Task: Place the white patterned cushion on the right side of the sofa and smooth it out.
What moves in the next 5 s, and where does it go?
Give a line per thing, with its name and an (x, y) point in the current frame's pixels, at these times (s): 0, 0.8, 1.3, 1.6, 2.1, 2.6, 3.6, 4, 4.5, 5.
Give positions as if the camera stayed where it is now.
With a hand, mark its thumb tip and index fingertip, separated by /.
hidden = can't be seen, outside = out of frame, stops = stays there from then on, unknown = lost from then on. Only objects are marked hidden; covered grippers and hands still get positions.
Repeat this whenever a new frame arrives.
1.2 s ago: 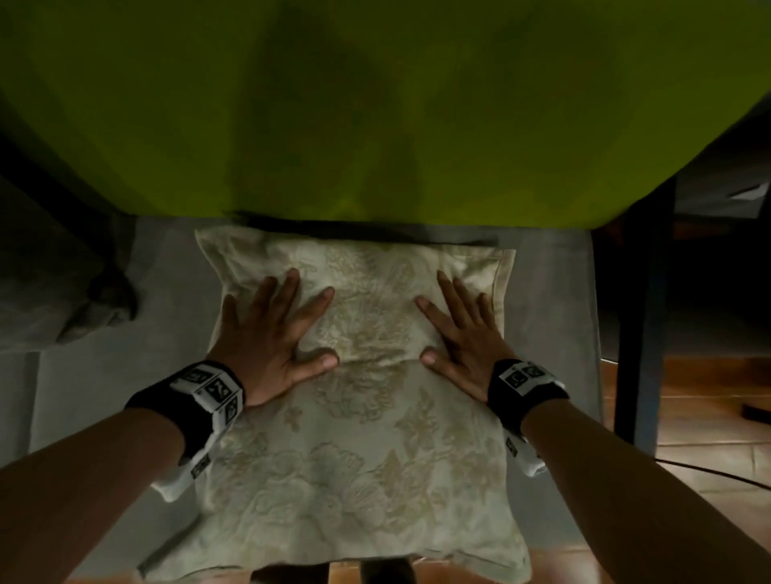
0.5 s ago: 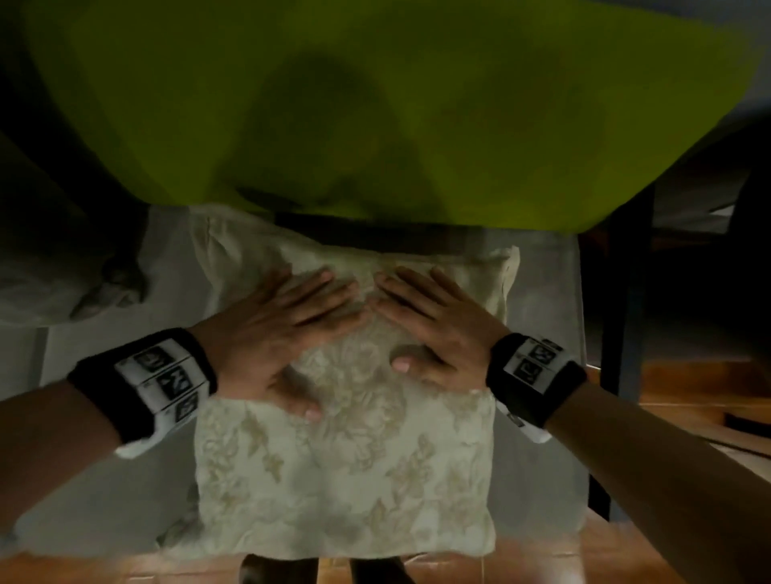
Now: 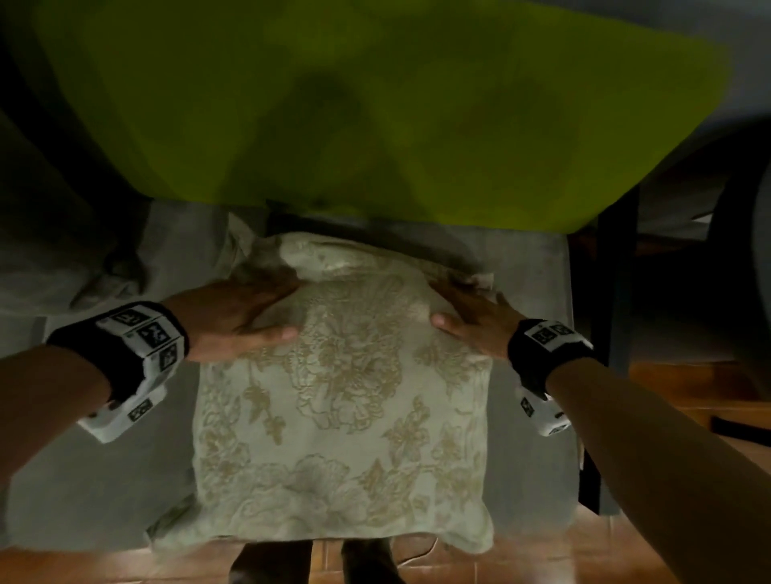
white patterned cushion: (343, 383) (343, 383) (348, 387) (344, 379) (351, 391) (345, 388) (341, 384) (346, 365) (340, 365) (342, 386)
left hand: (297, 331)/(302, 279) (183, 294)/(192, 296) (294, 441)/(248, 346) (331, 452)/(295, 376) (307, 400)/(292, 314) (196, 231)/(171, 208) (299, 520)/(283, 431) (221, 509)/(200, 452) (157, 522)/(154, 518) (204, 385)/(170, 356)
right hand: (433, 315)/(431, 282) (494, 303)/(508, 302) (430, 459)/(459, 365) (384, 455)/(421, 380) (463, 367)/(471, 301) (508, 248)/(521, 224) (377, 513)/(415, 436) (449, 523)/(483, 469) (482, 533)/(504, 535) (497, 408)/(528, 370)

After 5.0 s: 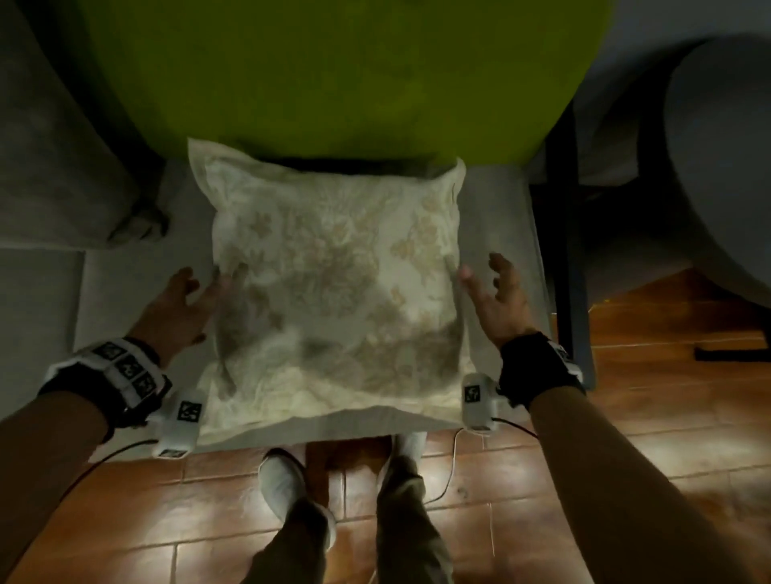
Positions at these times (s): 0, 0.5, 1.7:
white patterned cushion: (339, 287) (410, 247) (447, 135)
left hand: (225, 272)/(193, 269) (355, 245)/(335, 231) (405, 122)/(343, 74)
right hand: (462, 267)/(491, 254) (527, 236)/(519, 241) (522, 157)/(572, 83)

